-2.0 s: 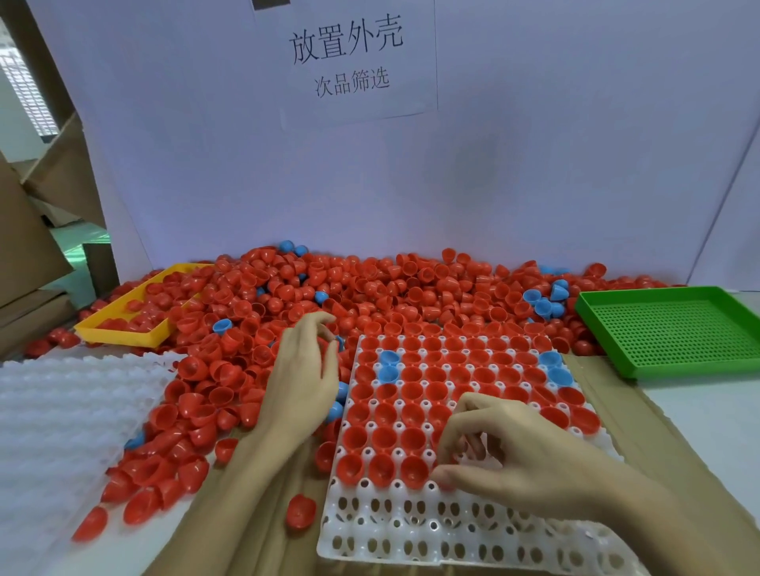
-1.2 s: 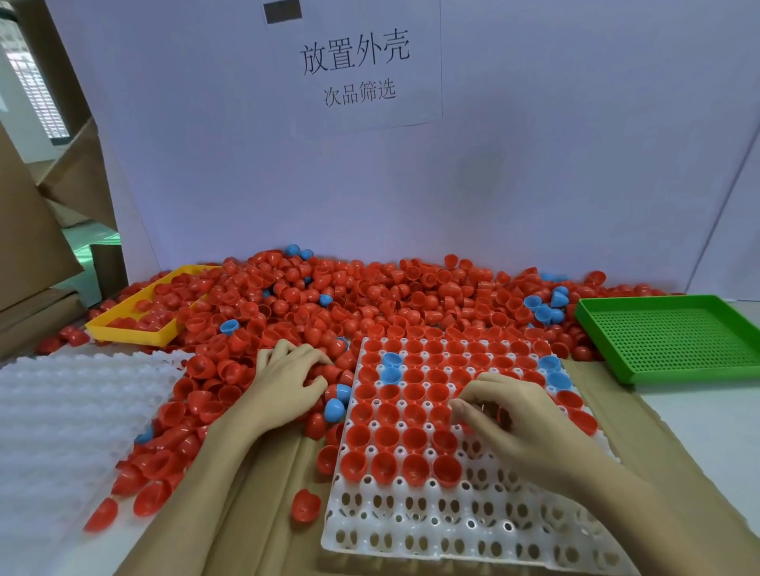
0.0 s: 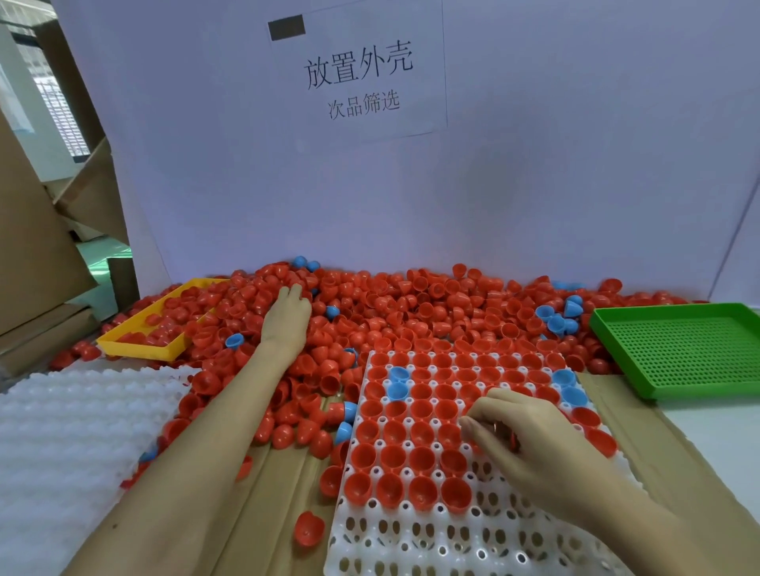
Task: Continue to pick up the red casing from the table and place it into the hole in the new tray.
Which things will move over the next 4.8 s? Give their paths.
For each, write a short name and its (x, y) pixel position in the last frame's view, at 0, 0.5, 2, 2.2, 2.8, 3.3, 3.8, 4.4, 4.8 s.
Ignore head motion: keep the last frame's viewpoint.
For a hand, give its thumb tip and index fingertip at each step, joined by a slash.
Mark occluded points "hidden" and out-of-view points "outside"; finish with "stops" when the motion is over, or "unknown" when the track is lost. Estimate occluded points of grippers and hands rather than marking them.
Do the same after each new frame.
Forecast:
red hinged casing: hidden (345, 323) (443, 391) (442, 410) (488, 481) stops
left hand: (296, 316)/(299, 307) (362, 317)/(360, 296) (423, 383)/(451, 396) (430, 392)/(449, 409) (383, 376)/(395, 385) (323, 333)/(324, 325) (321, 325)/(325, 311) (314, 330)/(310, 325) (359, 315)/(369, 341)
right hand: (461, 425)/(464, 443) (468, 416)/(459, 419) (451, 410)/(453, 391) (455, 419)/(444, 400) (482, 464)/(485, 458) (478, 430)/(487, 450) (475, 431)/(482, 453) (472, 429)/(478, 447) (476, 420)/(475, 431)

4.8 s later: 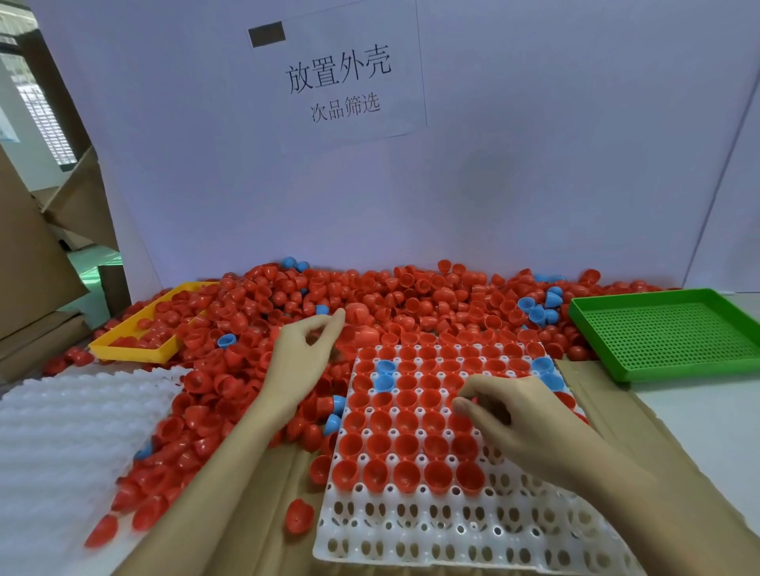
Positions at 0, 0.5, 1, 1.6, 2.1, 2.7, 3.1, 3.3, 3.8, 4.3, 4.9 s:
red hinged casing: (354, 318) (416, 371) (424, 370) (421, 378) (426, 384) (415, 363) (421, 383) (418, 379) (416, 382) (446, 366) (436, 380)
red casing piece: hidden (440, 385) (441, 390) (439, 381) (434, 370) (453, 374) hidden hidden hidden hidden hidden
red hinged casing: hidden hidden hidden (410, 377) (412, 368) (413, 356) (417, 374) (413, 372) (410, 374) (354, 339) (328, 319)
left hand: (343, 310)/(354, 335) (403, 352)/(427, 373) (417, 373)/(421, 362) (419, 388)/(410, 363) (412, 375)/(419, 366) (407, 375)/(399, 342) (418, 389)/(421, 349) (419, 387)/(419, 351) (415, 386)/(413, 356) (346, 338)/(337, 312) (380, 378)/(352, 328)
right hand: (455, 405)/(455, 415) (429, 399)/(434, 355) (430, 405)/(439, 381) (436, 388)/(430, 365) (434, 393)/(438, 347) (452, 373)/(448, 353) (497, 347)/(518, 298) (480, 360)/(484, 314) (426, 411)/(423, 381) (466, 374)/(457, 349) (458, 380)/(449, 362)

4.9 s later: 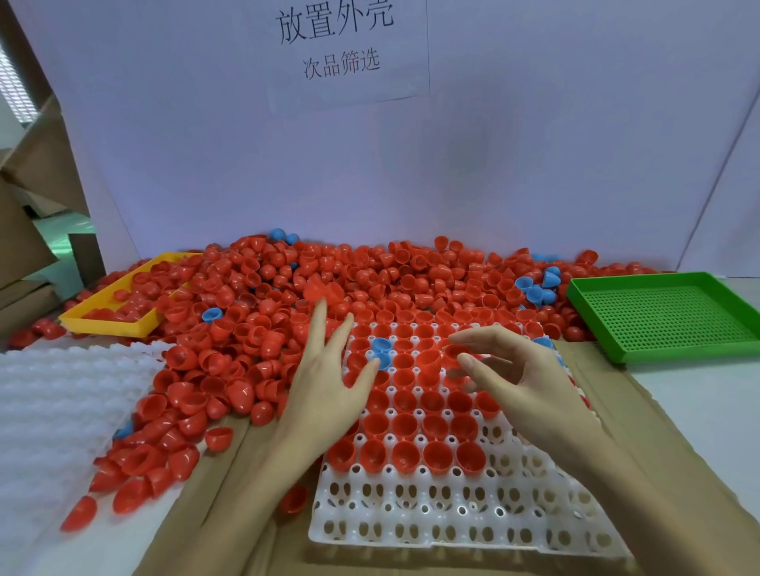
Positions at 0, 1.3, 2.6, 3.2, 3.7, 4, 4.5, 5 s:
red hinged casing: (442, 360) (472, 397) (501, 445) stops
red hinged casing: hidden hidden (447, 404) (444, 392) (433, 374) (438, 390) (531, 423) (536, 448)
left hand: (377, 357)/(348, 304) (407, 373)/(417, 346) (423, 387)/(428, 378) (443, 415)/(435, 372) (422, 380)/(403, 332) (431, 390)/(421, 355) (381, 350)/(376, 319) (354, 352)/(357, 347)
right hand: (461, 360)/(452, 341) (467, 394)/(455, 385) (450, 388)/(429, 363) (458, 379)/(445, 368) (453, 389)/(438, 352) (450, 395)/(434, 387) (519, 413)/(520, 416) (510, 425)/(532, 433)

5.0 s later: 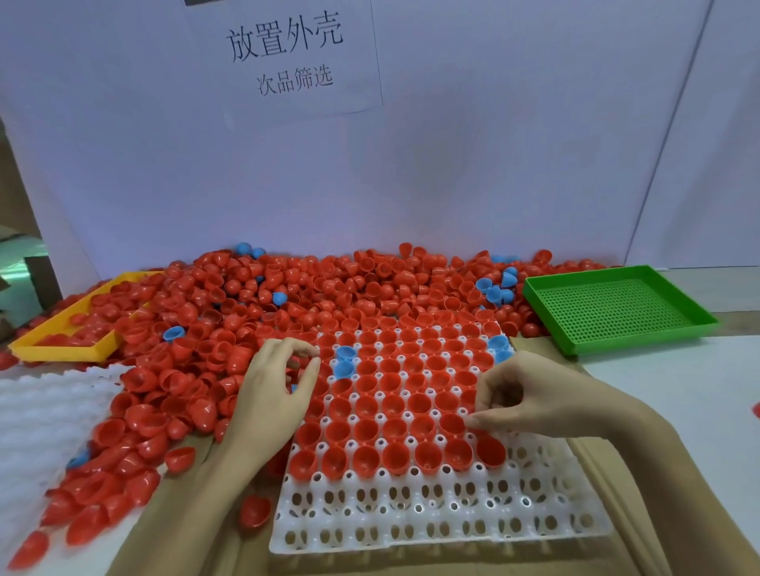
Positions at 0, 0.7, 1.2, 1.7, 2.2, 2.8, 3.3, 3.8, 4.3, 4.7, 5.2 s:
red hinged casing: hidden hidden hidden (348, 291) (402, 368) (395, 367) (486, 403) (521, 439) stops
left hand: (315, 362)/(319, 356) (326, 296)/(330, 298) (338, 290)/(334, 281) (343, 293)/(349, 277) (410, 387)/(393, 323) (387, 372)/(383, 338) (362, 358)/(374, 355) (347, 352)/(355, 341) (314, 297)/(318, 295) (340, 298)/(343, 296) (318, 304)/(322, 298)
right hand: (463, 422)/(485, 428) (432, 386)/(457, 411) (433, 383)/(457, 407) (430, 370)/(438, 391) (416, 369)/(406, 357) (413, 382)/(400, 357) (489, 401)/(483, 398) (493, 414)/(501, 415) (471, 378)/(489, 401) (460, 375)/(485, 400) (458, 375)/(478, 397)

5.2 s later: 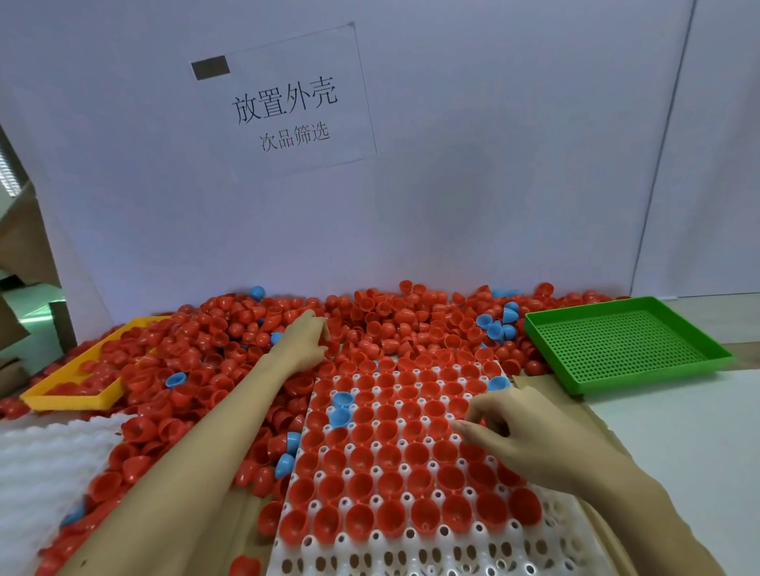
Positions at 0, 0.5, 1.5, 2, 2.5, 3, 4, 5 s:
red hinged casing: (329, 337) (377, 393) (382, 427) (524, 445) (550, 490) stops
left hand: (318, 345)/(322, 339) (385, 410)/(378, 382) (375, 438)/(372, 394) (319, 407)/(324, 391) (316, 403)/(323, 395) (326, 416)/(335, 413) (409, 334)/(412, 322) (378, 391)/(386, 377)
right hand: (452, 423)/(473, 446) (430, 424)/(419, 376) (402, 441)/(384, 430) (519, 441)/(520, 438) (526, 459)/(540, 461) (491, 407)/(498, 412) (466, 402)/(473, 420) (426, 420)/(420, 368)

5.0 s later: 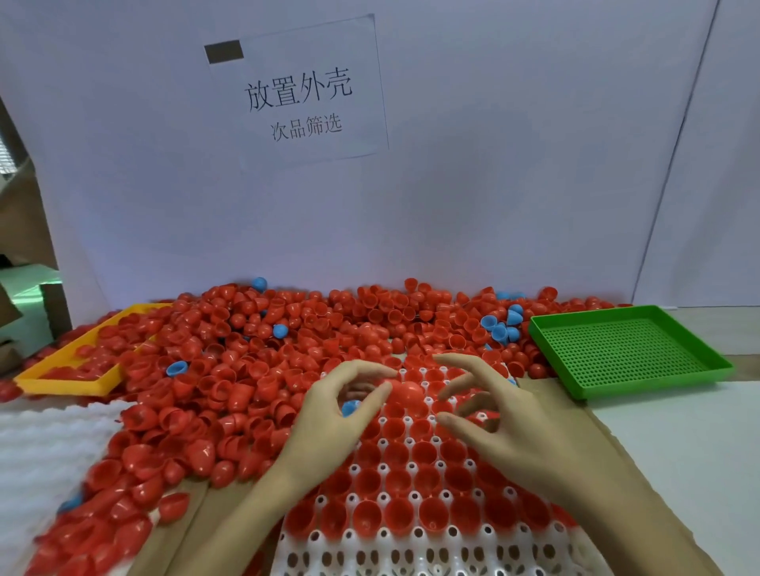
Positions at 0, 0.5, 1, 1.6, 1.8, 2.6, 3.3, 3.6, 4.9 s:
red hinged casing: (404, 393) (403, 411) (386, 417) (385, 437) (377, 435) (294, 564) outside stops
left hand: (388, 388)/(397, 374) (392, 422)/(393, 386) (372, 400)/(388, 407) (380, 402)/(385, 426) (373, 394)/(384, 413) (289, 356)/(316, 383) (282, 384)/(289, 349) (275, 383)/(281, 361) (391, 437)/(385, 394)
right hand: (436, 420)/(432, 367) (418, 428)/(408, 392) (401, 427)/(382, 398) (396, 451)/(383, 416) (394, 452)/(379, 435) (286, 568)/(289, 548) (344, 483)/(343, 490) (358, 469)/(358, 478) (383, 433)/(386, 401)

